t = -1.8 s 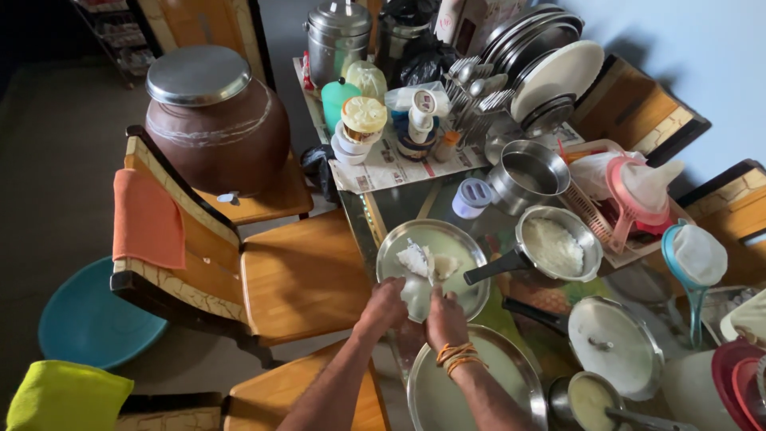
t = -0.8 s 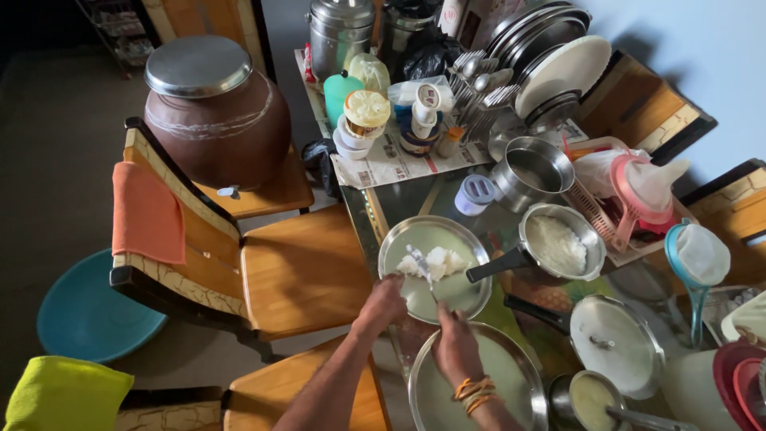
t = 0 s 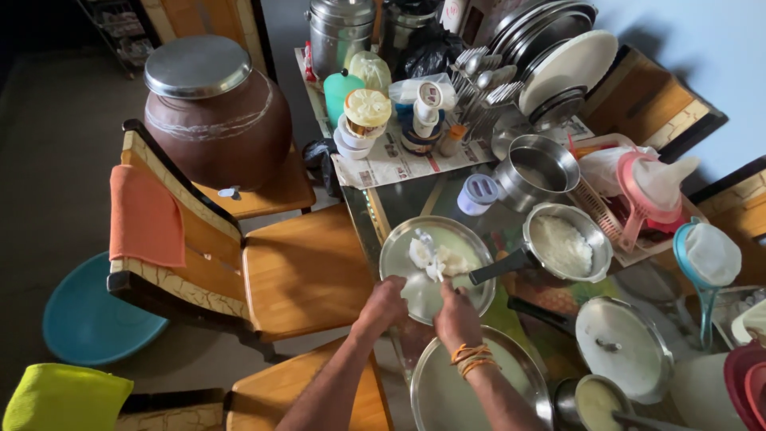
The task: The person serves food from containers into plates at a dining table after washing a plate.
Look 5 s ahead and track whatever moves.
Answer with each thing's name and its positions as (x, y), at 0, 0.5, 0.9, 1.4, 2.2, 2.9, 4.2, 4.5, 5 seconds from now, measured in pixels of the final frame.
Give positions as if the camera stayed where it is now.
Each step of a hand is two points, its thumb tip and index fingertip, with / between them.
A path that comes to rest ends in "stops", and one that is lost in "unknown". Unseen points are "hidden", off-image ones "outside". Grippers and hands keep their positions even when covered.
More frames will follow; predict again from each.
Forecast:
steel serving spoon: (436, 265) (430, 269) (445, 271) (458, 278) (460, 274) (459, 270) (451, 271) (486, 269) (612, 243)
left hand: (405, 301)/(403, 279) (405, 299)/(403, 286) (406, 300)/(406, 283) (407, 300)/(405, 283) (408, 300)/(408, 287) (405, 303)/(404, 286) (406, 301)/(407, 283) (423, 285)/(429, 267) (503, 280)/(507, 268)
right hand: (446, 308)/(446, 276) (439, 298)/(438, 288) (450, 322)/(454, 292) (463, 308)/(460, 306) (459, 320)/(463, 299) (468, 312)/(467, 291) (458, 320)/(459, 296) (492, 311)/(482, 311) (617, 269)/(618, 273)

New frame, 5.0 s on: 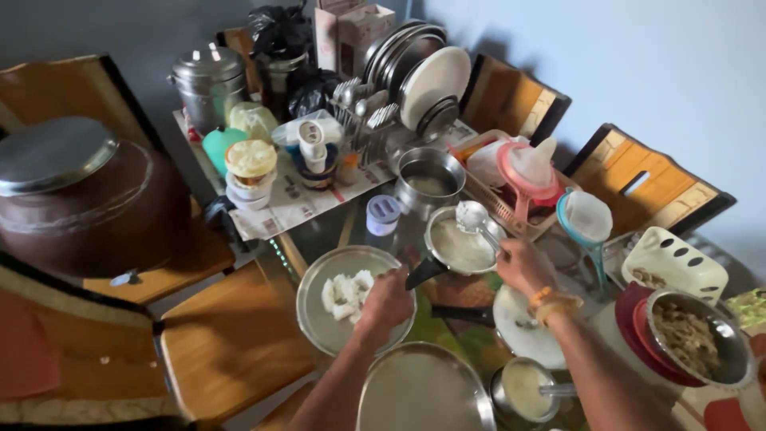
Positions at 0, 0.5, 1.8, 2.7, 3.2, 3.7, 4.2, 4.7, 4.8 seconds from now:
steel serving spoon: (485, 230) (479, 221) (464, 227) (464, 246) (486, 274) outside outside (469, 413) (468, 418)
left hand: (404, 291)/(407, 278) (432, 281)/(426, 252) (421, 265)/(420, 257) (422, 265)/(421, 262) (419, 286)/(418, 261) (377, 425)/(383, 398) outside/(399, 403) outside/(404, 413) outside/(402, 424)
right hand: (495, 253)/(498, 255) (497, 229)/(496, 228) (480, 232)/(481, 232) (477, 254)/(475, 252) (495, 285)/(497, 283) outside outside outside outside

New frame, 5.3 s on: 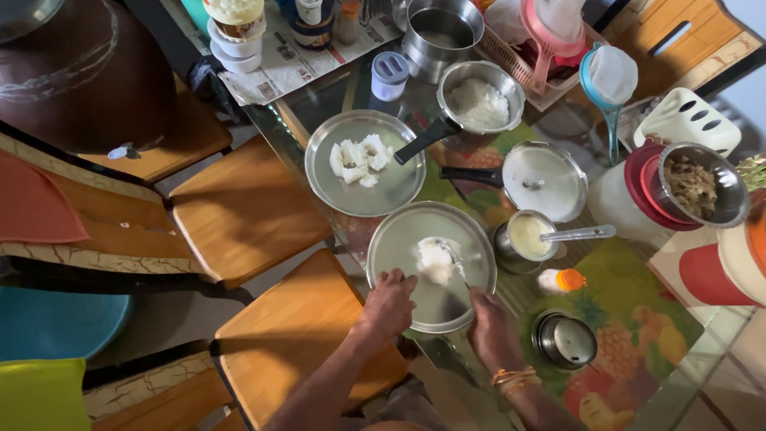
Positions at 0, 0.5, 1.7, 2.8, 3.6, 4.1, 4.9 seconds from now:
steel serving spoon: (461, 273) (450, 271) (462, 258) (462, 244) (439, 252) (445, 256) (438, 278)
left hand: (412, 307)/(415, 285) (409, 306)/(412, 280) (405, 296)/(407, 271) (397, 300)/(397, 274) (397, 300)/(396, 274) (398, 302)/(400, 277) (405, 307)/(406, 282)
right hand: (474, 308)/(468, 294) (467, 308)/(460, 294) (472, 298)/(469, 275) (482, 277)/(474, 259) (461, 292)/(452, 270) (463, 293)/(459, 279) (459, 316)/(449, 296)

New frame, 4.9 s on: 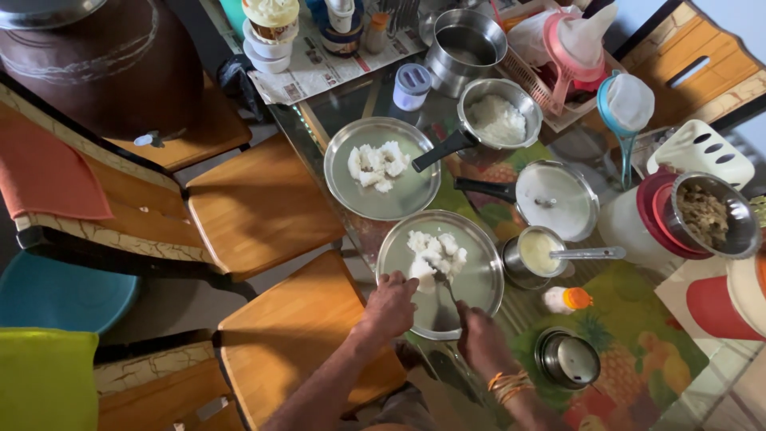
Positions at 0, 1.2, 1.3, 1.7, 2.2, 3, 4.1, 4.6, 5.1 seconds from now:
steel serving spoon: (448, 285) (455, 269) (456, 273) (459, 266) (437, 281) (426, 281) (439, 278) (430, 285) (454, 286)
right hand: (465, 324)/(457, 304) (490, 314)/(476, 291) (486, 313)/(473, 292) (482, 310)/(474, 289) (462, 322)/(449, 298) (450, 325)/(440, 298) (469, 326)/(456, 297) (459, 326)/(445, 305) (470, 325)/(468, 303)

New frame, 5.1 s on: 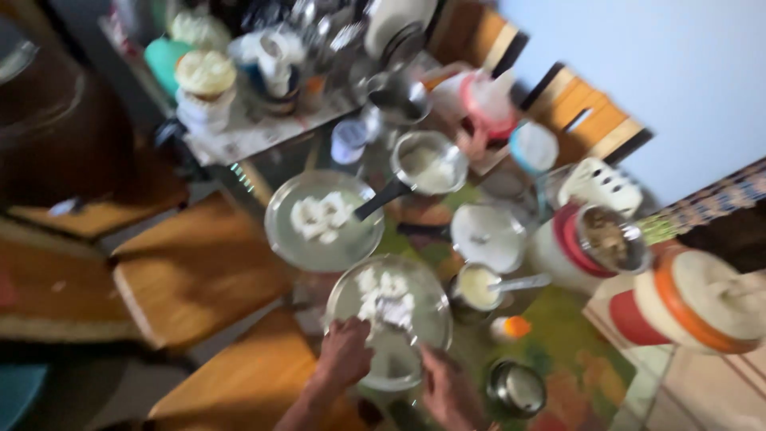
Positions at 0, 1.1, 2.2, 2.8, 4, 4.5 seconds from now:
steel serving spoon: (406, 329) (457, 197) (437, 158) (435, 174) (358, 251) (355, 240)
left hand: (371, 352)/(367, 332) (400, 240)/(399, 225) (383, 210)/(391, 181) (385, 211)/(390, 186) (339, 316)/(344, 274) (335, 294)/(338, 269)
right hand: (425, 367)/(421, 345) (473, 221)/(471, 213) (446, 148)/(445, 147) (450, 186)/(451, 189) (373, 273)/(369, 265) (375, 273)/(369, 261)

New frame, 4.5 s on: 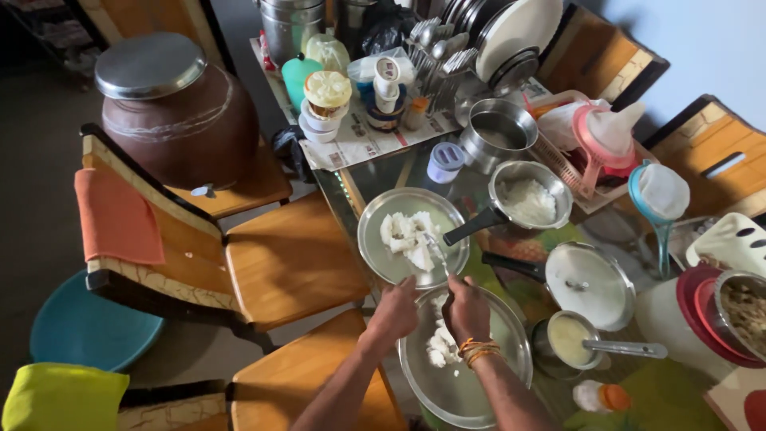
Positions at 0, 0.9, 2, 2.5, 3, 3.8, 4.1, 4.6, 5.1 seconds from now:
steel serving spoon: (439, 255) (434, 252) (539, 190) (531, 201) (527, 211) (562, 226) (525, 331) (493, 373) (491, 379)
left hand: (410, 304)/(417, 281) (409, 298)/(416, 280) (482, 239)/(482, 214) (470, 234)/(484, 207) (473, 228)/(484, 208) (458, 242)/(473, 227) (438, 305)/(453, 296) (432, 364)/(441, 352) (437, 385)/(455, 343)
right hand: (454, 293)/(450, 279) (454, 288)/(446, 274) (555, 197)/(555, 196) (533, 189)/(530, 185) (540, 215)/(545, 221) (580, 255)/(572, 238) (543, 375)/(540, 357) (513, 430)/(509, 407) outside/(505, 417)

